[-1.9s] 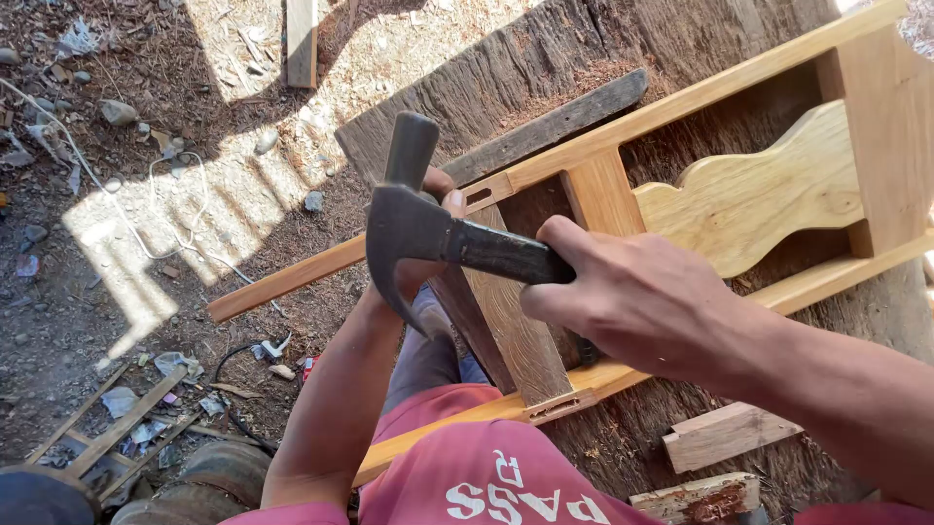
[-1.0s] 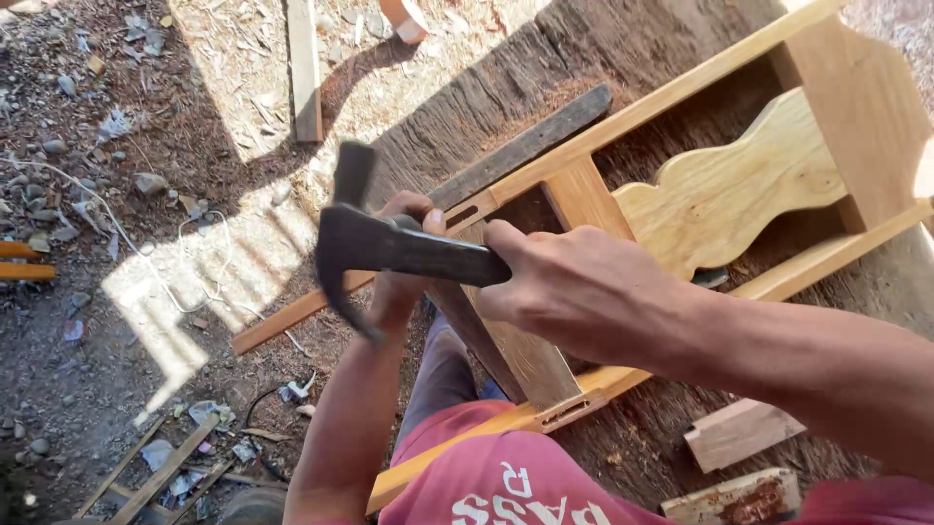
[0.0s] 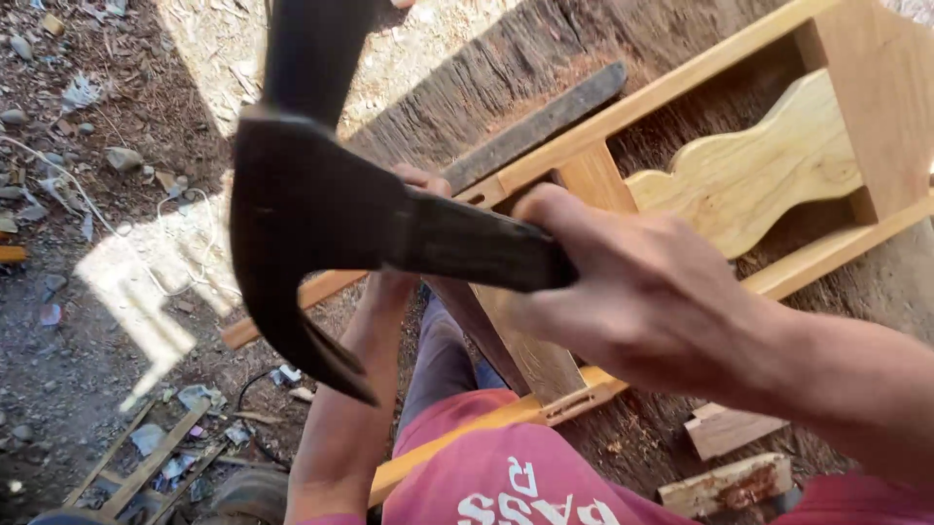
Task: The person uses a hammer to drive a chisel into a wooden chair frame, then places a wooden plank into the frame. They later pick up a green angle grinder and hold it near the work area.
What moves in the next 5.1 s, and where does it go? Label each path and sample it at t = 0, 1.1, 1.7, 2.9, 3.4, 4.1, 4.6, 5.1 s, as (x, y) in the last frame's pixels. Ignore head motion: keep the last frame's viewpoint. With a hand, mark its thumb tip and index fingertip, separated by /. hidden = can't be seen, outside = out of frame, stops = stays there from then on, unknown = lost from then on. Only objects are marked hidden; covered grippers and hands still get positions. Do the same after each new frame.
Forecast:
black claw hammer: (409, 233) (565, 158) (516, 261) (428, 284) (426, 244) (580, 179) (525, 205) (480, 215)
wide chisel with green and black handle: hidden (373, 218) hidden (422, 223) (428, 214) (390, 220) (438, 224) hidden
left hand: (444, 208)/(438, 217) (425, 175)/(412, 195) (468, 227)/(458, 214) (462, 180)/(449, 209) (466, 188)/(454, 222) (439, 176)/(430, 195) (484, 210)/(476, 198) (471, 174)/(453, 205)
right hand: (513, 303)/(522, 259) (589, 195)/(574, 148) (537, 322)/(547, 254) (520, 294)/(397, 290) (591, 266)/(435, 259) (632, 212)/(596, 149) (612, 237)/(555, 198) (595, 251)/(466, 222)

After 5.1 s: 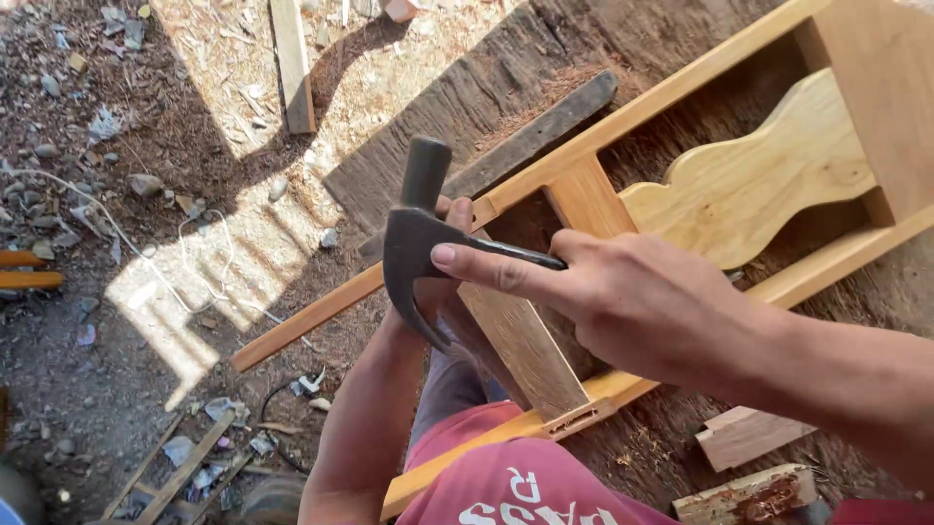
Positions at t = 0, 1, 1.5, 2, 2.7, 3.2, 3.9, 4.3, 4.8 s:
black claw hammer: (464, 248) (440, 246) (598, 193) (585, 212) (453, 249) (452, 254) (431, 234) (525, 205) (565, 185)
wide chisel with green and black handle: hidden hidden (301, 247) (393, 247) (438, 221) (432, 209) (436, 205) (381, 258) (352, 243)
left hand: (463, 199)/(447, 230) (461, 194)/(444, 201) (353, 200)/(357, 219) (440, 197)/(429, 217) (477, 198)/(459, 198) (473, 182)/(465, 197) (486, 182)/(471, 218) (437, 221)/(418, 260) (403, 195)/(394, 211)
right hand: (582, 279)/(451, 256) (561, 281)/(436, 248) (663, 248)/(609, 164) (655, 263)/(593, 189) (568, 284)/(449, 265) (568, 280)/(431, 266) (538, 269)/(444, 262) (635, 267)/(536, 198) (634, 226)/(582, 170)

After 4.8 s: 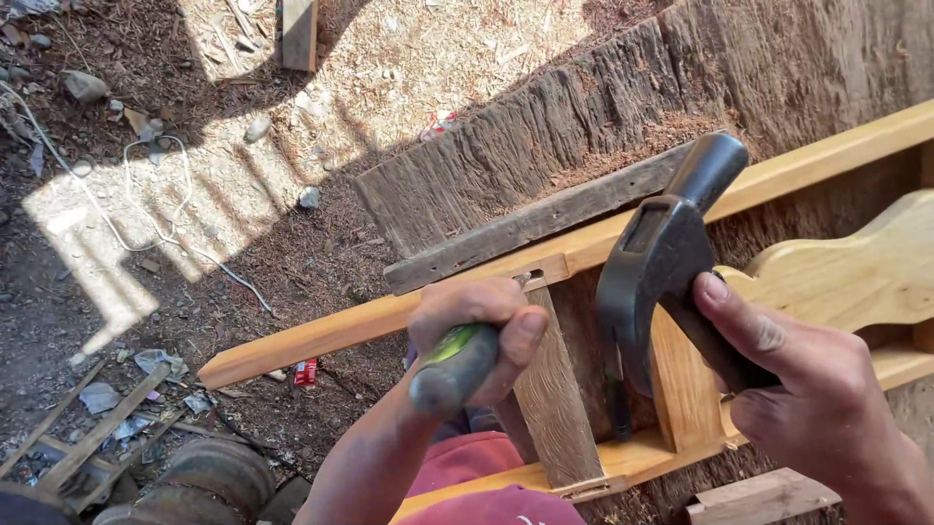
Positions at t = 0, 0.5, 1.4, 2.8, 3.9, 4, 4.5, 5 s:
black claw hammer: (679, 287) (690, 374) (631, 381) outside outside outside outside outside
wide chisel with green and black handle: (458, 362) (546, 339) (362, 324) (359, 303) (493, 400) (543, 449) (596, 483) (560, 485)
left hand: (537, 312)/(518, 327) (602, 362)/(586, 321) (425, 314)/(403, 316) (401, 314)/(365, 309) (514, 411)/(499, 391) (547, 483)/(553, 440) (590, 505)/(592, 467) (568, 523)/(563, 493)
right hand: (746, 354)/(720, 291) (776, 423)/(761, 411) (604, 400)/(636, 327) outside/(667, 477) outside/(631, 487) outside/(647, 482) outside/(725, 508) outside

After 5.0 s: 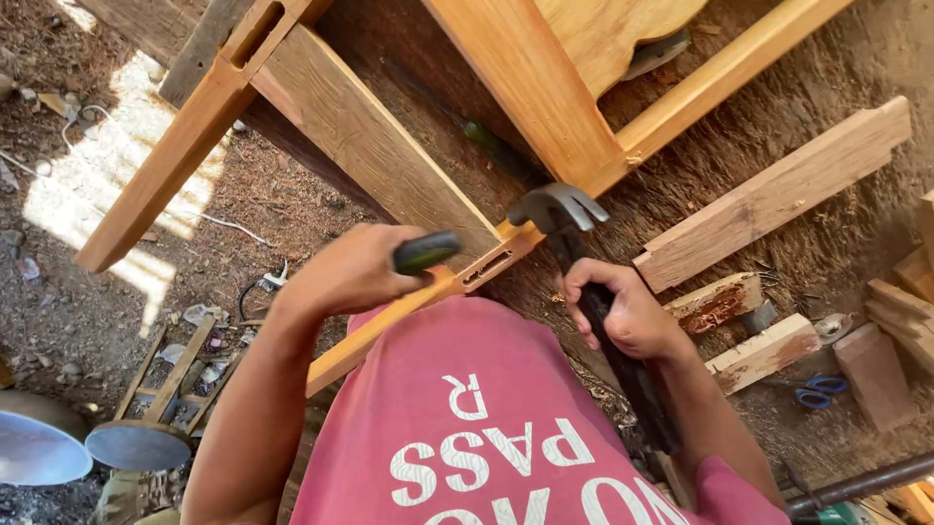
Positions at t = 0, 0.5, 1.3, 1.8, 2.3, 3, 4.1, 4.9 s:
black claw hammer: (588, 284) (573, 271) (560, 262) (426, 130) (449, 141) (403, 251) (508, 115) (672, 370)
wide chisel with green and black handle: (416, 255) (370, 271) (347, 265) (337, 267) (328, 241) (212, 237) (2, 33) (654, 208)
left hand: (424, 285)/(431, 265) (387, 294)/(380, 282) (370, 282)/(359, 279) (360, 283)/(354, 280) (345, 248)/(342, 243) (236, 223)/(240, 233) outside (649, 239)/(651, 194)
right hand: (592, 332)/(574, 301) (602, 300)/(579, 279) (588, 300)/(570, 272) (441, 194)/(421, 165) (475, 189)/(438, 171) (449, 277)/(408, 285) (517, 192)/(487, 184) (653, 398)/(644, 377)

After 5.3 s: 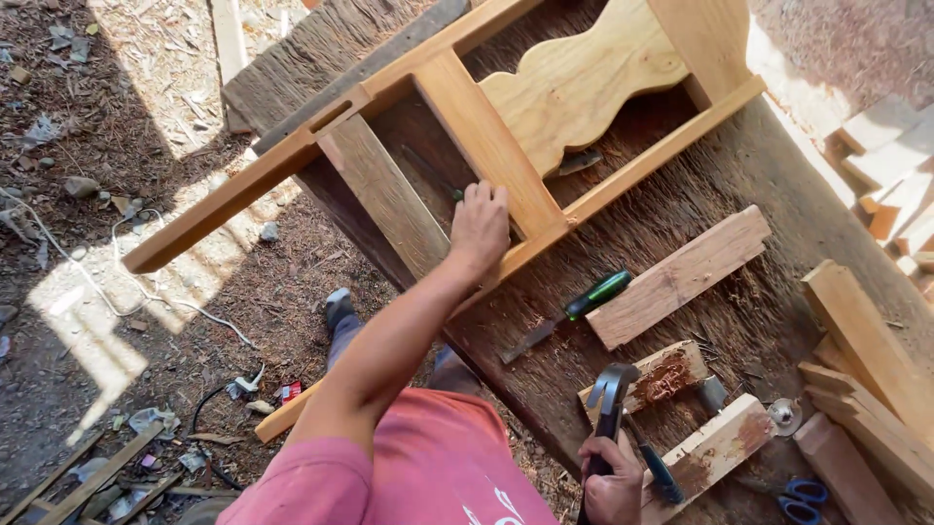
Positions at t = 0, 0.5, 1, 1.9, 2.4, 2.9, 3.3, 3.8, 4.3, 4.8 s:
black claw hammer: (603, 437) (512, 461) (439, 483) (385, 279) (387, 270) (384, 276) (383, 271) (383, 275) (380, 279) (388, 271)
narrow chisel with green and black handle: (458, 195) (503, 234) (532, 229) outside outside (316, 37) outside outside (397, 18) outside
left hand: (485, 217)/(497, 207) (502, 228)/(509, 229) (536, 234)/(545, 214) outside (335, 41)/(326, 40) (437, 18)/(396, 10) (418, 1)/(391, 11) (432, 48)/(406, 39) (434, 57)/(414, 55) outside
right hand: (599, 480)/(579, 459) (480, 511)/(484, 482) (426, 514)/(433, 492) (363, 306)/(356, 285) (354, 299)/(349, 277) stops

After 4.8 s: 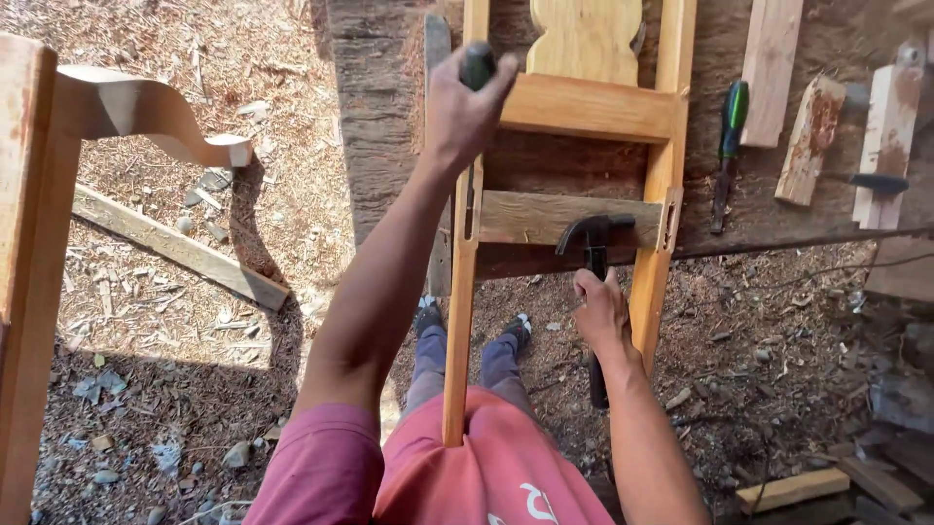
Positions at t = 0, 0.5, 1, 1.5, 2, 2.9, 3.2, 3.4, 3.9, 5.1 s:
narrow chisel with green and black handle: (476, 70) (486, 74) (474, 80) (483, 83) (479, 96) (475, 101) (473, 85) (484, 78) (478, 84) (475, 101)
left hand: (516, 62)/(501, 82) (517, 69)/(509, 74) (503, 76)/(493, 90) (514, 75)/(505, 81) (506, 92)/(494, 105) (504, 84)/(497, 95) (504, 80)/(495, 86) (506, 81)/(495, 92) (501, 97)/(483, 109) (503, 118)/(496, 115)

